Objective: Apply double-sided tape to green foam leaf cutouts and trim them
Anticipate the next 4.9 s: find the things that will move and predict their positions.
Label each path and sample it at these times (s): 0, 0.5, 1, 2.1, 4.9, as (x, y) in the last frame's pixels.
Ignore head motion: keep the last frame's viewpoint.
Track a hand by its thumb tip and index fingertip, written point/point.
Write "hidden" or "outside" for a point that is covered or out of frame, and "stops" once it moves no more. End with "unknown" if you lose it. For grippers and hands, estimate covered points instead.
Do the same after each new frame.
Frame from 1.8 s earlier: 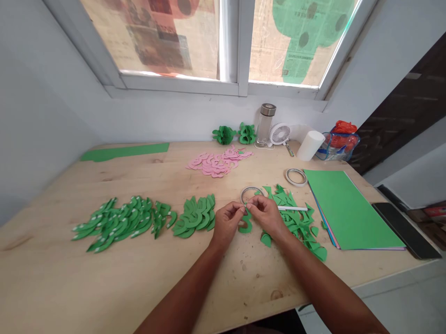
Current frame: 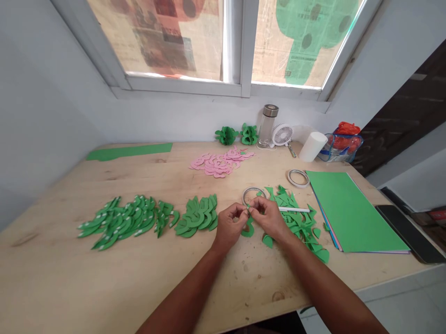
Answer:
left hand: (247, 214)/(248, 216) (248, 213)/(248, 215) (248, 211)/(247, 216) (249, 212)/(247, 215) (246, 204)/(244, 208)

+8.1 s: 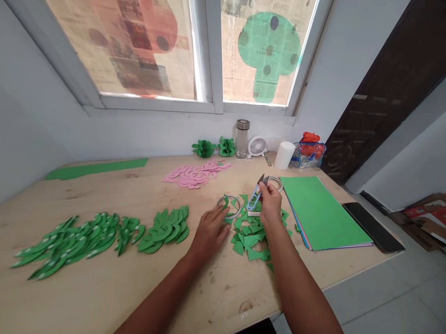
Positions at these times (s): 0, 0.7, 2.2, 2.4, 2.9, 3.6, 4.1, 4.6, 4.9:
curved green leaf cutout: (226, 201) (226, 199) (199, 197) (203, 198) stops
double-sided tape roll: (229, 207) (225, 213) (211, 214) (214, 212) (214, 213) (211, 213) (208, 216) (205, 218) (205, 217)
blue-handled thread snips: (257, 194) (270, 203) (214, 220) (206, 219) (178, 224) (171, 224) stops
left hand: (227, 225)/(231, 210) (224, 224)/(232, 206) (213, 221)/(205, 199) (218, 224)/(211, 201) (207, 215)/(210, 206) (213, 218)/(214, 201) (212, 217)/(216, 204) (207, 215)/(211, 207) (207, 216)/(212, 207)
right hand: (260, 183)/(259, 186) (256, 184)/(255, 189) (229, 199)/(229, 197) (227, 201)/(229, 194) (220, 208)/(224, 197) (213, 211)/(216, 206) (210, 214)/(211, 208) (213, 216)/(210, 208) (214, 215)/(212, 211)

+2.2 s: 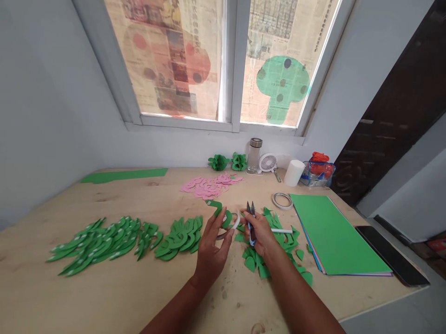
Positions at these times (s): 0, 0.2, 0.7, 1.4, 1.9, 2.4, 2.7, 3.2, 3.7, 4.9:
double-sided tape roll: (229, 225) (231, 223) (229, 225) (226, 225) (223, 226) (220, 229) stops
blue-handled thread snips: (252, 224) (252, 222) (247, 222) (243, 221) (241, 222) (239, 224) (239, 223) (247, 215) (241, 222) (240, 220)
left hand: (230, 231)/(225, 210) (234, 235)/(230, 212) (225, 226)/(227, 217) (230, 229)/(231, 212) (229, 228)/(233, 216) (225, 226)/(227, 218) stops
right hand: (244, 211)/(243, 210) (243, 213)/(243, 208) (237, 219)/(239, 210) (231, 222)/(232, 218) (228, 225)/(229, 219) (230, 227)/(227, 219) (231, 226)/(229, 222) (239, 214)/(236, 215) (242, 210)/(232, 224) (240, 213)/(236, 227)

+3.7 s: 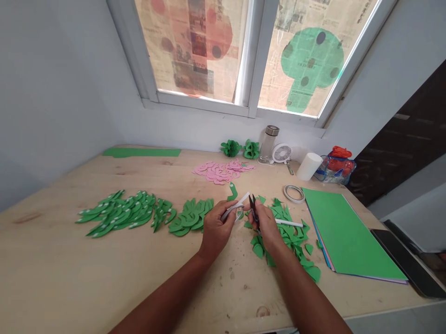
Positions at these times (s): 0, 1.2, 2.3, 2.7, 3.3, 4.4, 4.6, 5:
blue-handled thread snips: (254, 210) (253, 208) (255, 202) (251, 202) stops
right hand: (257, 199)/(244, 211) (254, 201)/(248, 214) (256, 201)/(250, 210) (252, 205)/(247, 212) stops

